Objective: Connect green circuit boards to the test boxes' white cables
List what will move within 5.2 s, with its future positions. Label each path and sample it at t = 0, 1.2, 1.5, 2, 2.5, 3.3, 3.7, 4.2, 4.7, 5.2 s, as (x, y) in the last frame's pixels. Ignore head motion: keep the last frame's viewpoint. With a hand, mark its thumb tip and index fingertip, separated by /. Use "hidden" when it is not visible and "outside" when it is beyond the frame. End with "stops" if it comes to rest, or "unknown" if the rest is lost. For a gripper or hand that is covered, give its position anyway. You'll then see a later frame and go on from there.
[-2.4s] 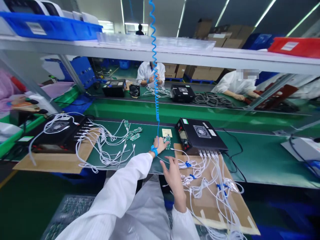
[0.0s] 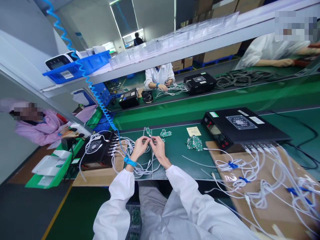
green circuit board: (161, 142) (161, 142) (161, 142) (161, 142) (161, 142) (161, 142) (161, 142) (158, 140) (155, 139) (149, 140)
left hand: (150, 139)/(150, 140) (149, 140)/(150, 141) (149, 140)/(151, 141) (149, 141)/(151, 141) (150, 144)/(149, 141) (146, 148)/(147, 150) (147, 147)/(147, 147) (161, 142)/(162, 140) (157, 140)/(158, 138) (152, 141)/(149, 140)
right hand: (150, 139)/(149, 139) (151, 142)/(149, 141) (151, 142)/(149, 140) (152, 142)/(149, 140) (153, 139)/(153, 139) (150, 136)/(150, 136) (163, 133)/(164, 128) (162, 134)/(162, 129) (171, 130)/(173, 128) (166, 137)/(168, 134)

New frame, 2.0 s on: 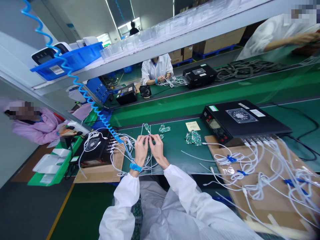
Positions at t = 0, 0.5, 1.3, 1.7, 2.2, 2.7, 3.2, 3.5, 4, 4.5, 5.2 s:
green circuit board: (162, 137) (162, 137) (162, 137) (162, 137) (157, 136) (153, 135) (148, 136) (148, 144) (141, 146) stops
green circuit board: (165, 129) (165, 129) (165, 129) (163, 128) (163, 129) (169, 130) (165, 134) (150, 138) (142, 142) (139, 142) (135, 142)
left hand: (147, 137)/(149, 137) (148, 140)/(147, 137) (145, 144)/(146, 146) (146, 143)/(145, 143) (160, 138)/(161, 136) (156, 136)/(156, 134) (150, 137)/(147, 137) (149, 135)/(149, 139) (142, 140)/(141, 141) unknown
right hand: (150, 138)/(147, 136) (152, 135)/(151, 135) (149, 132)/(149, 132) (162, 128)/(162, 124) (161, 130)/(161, 124) (170, 126)/(171, 123) (165, 133)/(166, 129) (149, 140)/(150, 136) (152, 149)/(154, 151) (154, 153)/(152, 149) (148, 150)/(147, 148)

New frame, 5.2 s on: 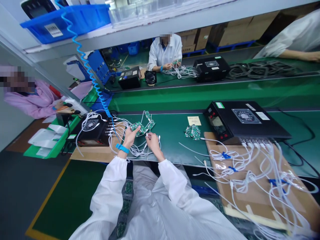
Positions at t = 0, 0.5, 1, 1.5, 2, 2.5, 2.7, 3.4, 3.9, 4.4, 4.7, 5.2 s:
green circuit board: (136, 127) (135, 126) (135, 126) (135, 126) (136, 126) (136, 126) (136, 126) (138, 131) stops
left hand: (142, 126)/(138, 126) (140, 125)/(137, 125) (140, 125)/(136, 125) (139, 124)/(136, 125) (141, 126)/(138, 126) (144, 127)/(139, 126) (144, 127)/(139, 125) (148, 130)/(146, 127) (145, 132)/(145, 129) stops
right hand: (147, 137)/(146, 135) (144, 135)/(142, 135) (144, 135)/(142, 134) (144, 134)/(142, 134) (143, 136)/(142, 136) (144, 135)/(143, 137) (144, 135)/(143, 137) (146, 134)/(145, 134) (147, 131)/(147, 131) stops

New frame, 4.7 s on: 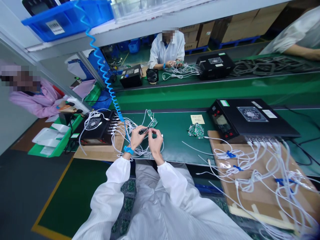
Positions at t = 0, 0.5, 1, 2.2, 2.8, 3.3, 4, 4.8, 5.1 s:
green circuit board: (145, 131) (145, 131) (145, 130) (147, 129) (147, 130) (154, 124) (158, 126) (158, 130) (157, 130)
green circuit board: (142, 132) (142, 132) (143, 130) (144, 131) (144, 132) (146, 125) (134, 135) (133, 139) (133, 139)
white test cable: (149, 131) (149, 130) (149, 130) (150, 129) (149, 129) (152, 129) (156, 133) (157, 138) (156, 138)
left hand: (149, 130)/(148, 129) (148, 130)/(149, 129) (148, 129)/(149, 127) (150, 129)/(150, 127) (148, 131)/(151, 128) (151, 127)/(152, 125) (138, 138)/(139, 135) (135, 143)/(137, 137) (134, 143)/(137, 137)
right hand: (151, 130)/(149, 130) (151, 129)/(150, 130) (151, 128)/(150, 128) (152, 128)/(151, 128) (152, 128)/(150, 129) (155, 125)/(154, 122) (158, 125)/(158, 122) (161, 127)/(161, 125) (164, 131)/(166, 132)

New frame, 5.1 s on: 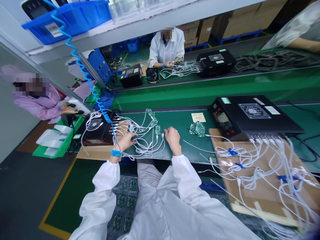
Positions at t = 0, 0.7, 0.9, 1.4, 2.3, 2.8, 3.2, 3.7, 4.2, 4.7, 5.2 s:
green circuit board: (134, 139) (145, 137) (144, 133) (145, 127) stops
white test cable: (163, 135) (165, 135) (162, 133) (155, 136) (152, 137) (154, 135) stops
left hand: (135, 142)/(138, 137) (151, 139)/(149, 136) (148, 126)/(147, 128) (148, 126)/(146, 120) (149, 126)/(146, 117) (151, 125)/(146, 118) (152, 125)/(147, 129) (152, 129)/(147, 131) (153, 130)/(147, 132) (149, 122)/(146, 123) (152, 125)/(147, 130)
right hand: (165, 130)/(166, 131) (164, 138)/(164, 137) (161, 135)/(163, 135) (154, 137)/(154, 140) (152, 139)/(150, 141) (154, 138)/(150, 139) (156, 136)/(154, 137) (155, 137)/(153, 139) (155, 137)/(153, 139) (154, 133)/(152, 134) (154, 135)/(152, 136)

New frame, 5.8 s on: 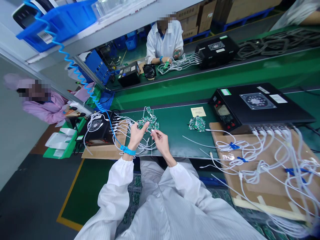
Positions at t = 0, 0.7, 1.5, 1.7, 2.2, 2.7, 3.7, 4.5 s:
green circuit board: (143, 123) (145, 121) (146, 122) (145, 123) (148, 124) (148, 125) (147, 126) (149, 128)
white test cable: (152, 131) (163, 130) hidden hidden hidden hidden hidden hidden
left hand: (149, 121)/(146, 125) (152, 119)/(147, 120) (152, 119)/(148, 118) (153, 120)/(149, 119) (156, 123)/(153, 122) (157, 124)/(154, 123) (154, 122)/(154, 122) (155, 124)/(155, 122)
right hand: (152, 131)/(150, 132) (163, 130)/(161, 129) (162, 128)/(161, 127) (162, 125)/(162, 123) (158, 123)/(157, 124) (159, 125)/(158, 123) (160, 126)/(155, 122) (159, 128)/(156, 121)

